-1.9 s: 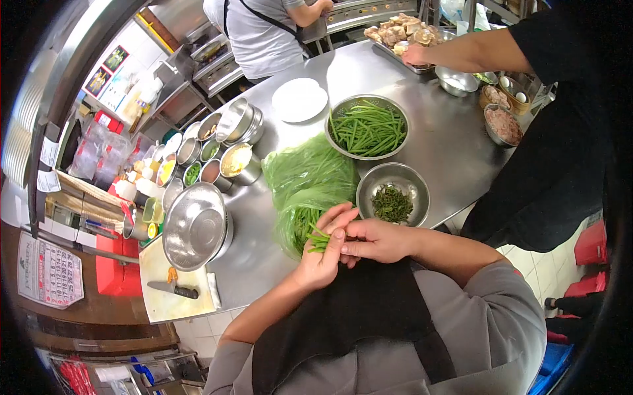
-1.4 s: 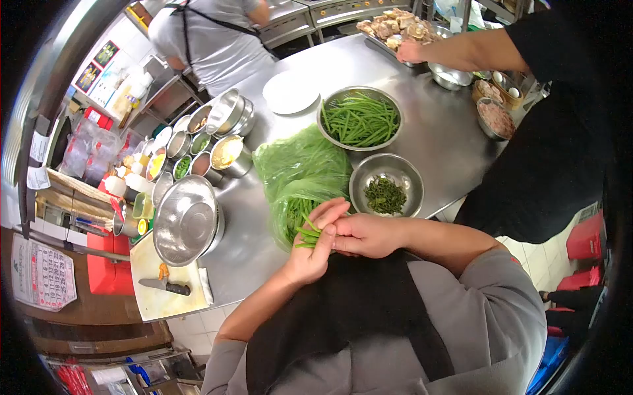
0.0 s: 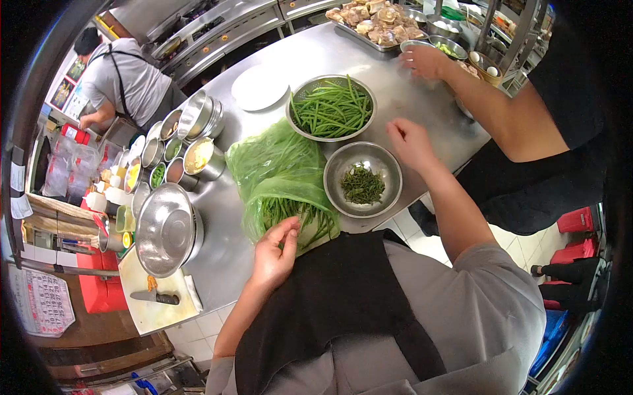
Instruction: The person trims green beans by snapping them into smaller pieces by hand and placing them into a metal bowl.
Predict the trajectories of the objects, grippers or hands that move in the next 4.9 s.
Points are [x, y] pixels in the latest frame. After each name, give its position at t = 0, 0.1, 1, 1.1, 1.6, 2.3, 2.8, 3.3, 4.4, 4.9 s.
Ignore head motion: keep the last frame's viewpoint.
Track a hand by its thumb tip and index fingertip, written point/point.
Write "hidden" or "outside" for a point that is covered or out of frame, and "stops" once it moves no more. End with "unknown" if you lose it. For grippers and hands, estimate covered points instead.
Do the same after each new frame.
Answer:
left hand: [293, 232]/[295, 220] [297, 232]/[297, 220] [293, 220]/[279, 218] [289, 219]/[278, 218] [294, 247]/[289, 248] [289, 206]/[277, 201] [276, 208]/[268, 210] [272, 255]/[269, 262] [266, 253]/[268, 273] [267, 240]/[272, 258]
right hand: [389, 127]/[392, 132] [397, 136]/[400, 142] [394, 155]/[395, 155] [393, 156]/[395, 155] [394, 156]/[396, 155] [394, 156]/[396, 154] [393, 156]/[395, 155] [397, 135]/[399, 139] [318, 227]/[310, 220] [325, 221]/[320, 217]

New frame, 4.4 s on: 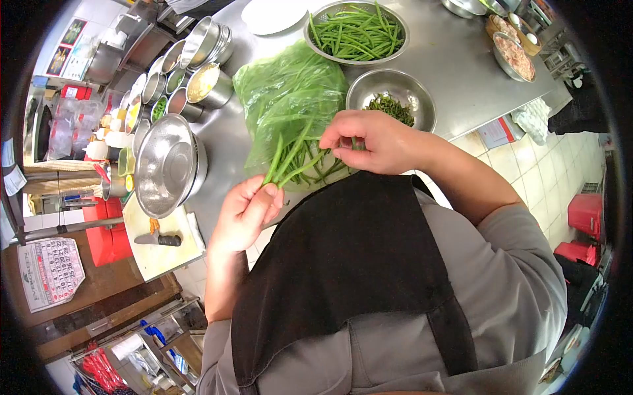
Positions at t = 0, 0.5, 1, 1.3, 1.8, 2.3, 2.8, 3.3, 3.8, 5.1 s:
small bunch of green beans: [287, 163] [286, 156] [307, 151] [315, 154] [322, 157] [332, 170] [337, 170] [314, 152] [333, 140] [305, 131]
left hand: [273, 185]/[275, 209] [275, 169]/[280, 191] [297, 175]/[298, 194] [304, 177]/[301, 193] [309, 183]/[307, 199] [322, 189]/[311, 199] [323, 188]/[315, 197] [311, 175]/[312, 189] [330, 164]/[340, 182] [300, 107]/[326, 120]
right hand: [339, 155]/[330, 146] [347, 150]/[342, 144] [382, 93]/[373, 84] [364, 117]/[353, 106] [372, 106]/[370, 100] [348, 161]/[343, 157] [366, 158]/[360, 152] [379, 96]/[376, 78] [314, 105]/[315, 105] [331, 85]/[335, 93]

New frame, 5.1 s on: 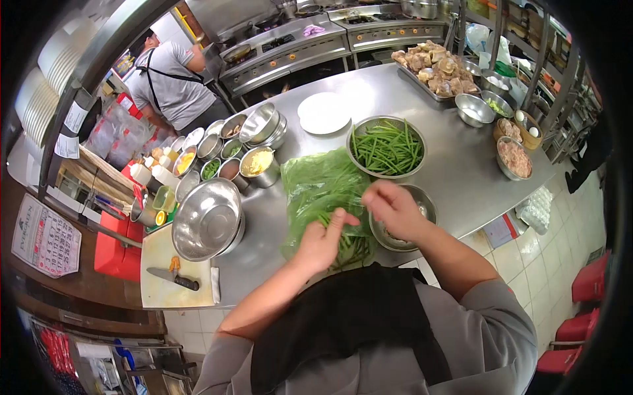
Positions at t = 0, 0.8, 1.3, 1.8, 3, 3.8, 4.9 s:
small bunch of green beans: [339, 227] [334, 230] [334, 229] [327, 235] stops
left hand: [340, 210]/[355, 221] [334, 218]/[344, 219] [334, 218]/[347, 222] [330, 215]/[340, 214] [334, 224]/[347, 222] [329, 223]/[344, 217] [335, 225]/[347, 219]
right hand: [363, 198]/[365, 203] [357, 233]/[361, 231] [364, 227]/[364, 224] [359, 248]/[359, 243] [357, 241]/[356, 239] [366, 249]/[361, 239] [388, 217]/[384, 197]

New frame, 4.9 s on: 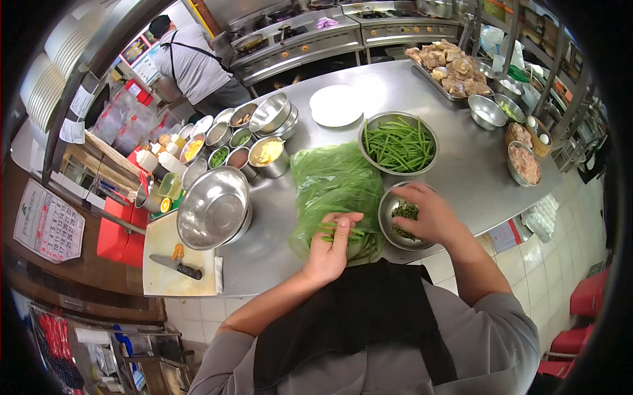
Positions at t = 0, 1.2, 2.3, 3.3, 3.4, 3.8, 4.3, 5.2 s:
small bunch of green beans: hidden hidden [322, 242] [335, 237] [337, 236] [317, 235] [314, 233] [361, 235]
left hand: [345, 220]/[357, 214] [324, 198]/[330, 197] [312, 245]/[303, 252] [315, 247]/[312, 251] [315, 246]/[312, 250] [294, 242]/[296, 249] [293, 242]/[295, 249] [339, 236]/[340, 250]
right hand: [399, 215]/[396, 194] [455, 193]/[457, 188] [454, 195]/[456, 196] [372, 233]/[368, 227] [371, 231]/[369, 225] [346, 226]/[342, 222] [378, 180]/[369, 185] [377, 229]/[370, 220]

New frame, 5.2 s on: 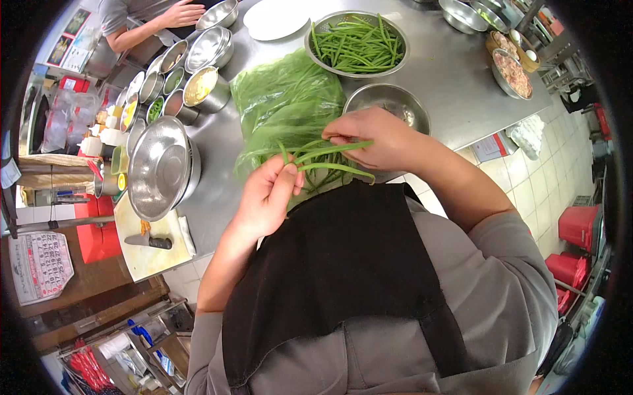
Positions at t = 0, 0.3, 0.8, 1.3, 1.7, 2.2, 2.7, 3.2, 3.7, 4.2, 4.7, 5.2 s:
small bunch of green beans: [321, 158] [327, 160] [315, 149] [309, 148] [316, 154] [308, 163] [316, 167] [321, 164] [308, 169] [315, 168] [300, 213] [267, 296]
left hand: [292, 166]/[298, 183] [302, 173]/[300, 188] [290, 165]/[287, 180] [289, 167]/[288, 178] [297, 172]/[293, 185] [310, 182]/[300, 183] [308, 179]/[295, 184] [305, 176]/[311, 189] [281, 190]/[300, 196] [297, 164]/[306, 138] [250, 201]/[265, 176] [245, 310]/[251, 293]
right hand: [342, 147]/[331, 136] [340, 133]/[338, 130] [374, 131]/[363, 122] [358, 150]/[356, 146] [380, 104]/[377, 98] [328, 165]/[330, 162] [353, 126]/[348, 121] [324, 182]/[310, 152] [288, 152]/[301, 168] [299, 158]/[298, 166] [273, 198]/[295, 217] [230, 294]/[239, 303]

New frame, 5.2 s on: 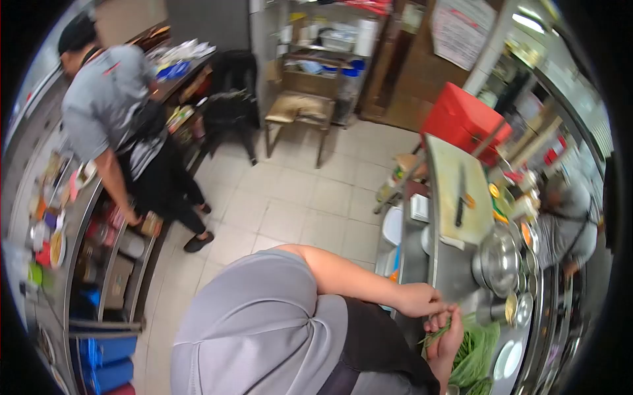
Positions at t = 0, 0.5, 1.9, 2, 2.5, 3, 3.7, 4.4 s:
small bunch of green beans: [442, 329] [365, 293] outside outside outside outside outside outside
left hand: [443, 307]/[437, 307] [355, 307]/[348, 313] [240, 391]/[244, 393] [224, 374]/[231, 379] outside outside outside outside
right hand: [461, 309]/[451, 309] [364, 276]/[353, 280] outside [252, 388]/[249, 388] outside outside outside outside

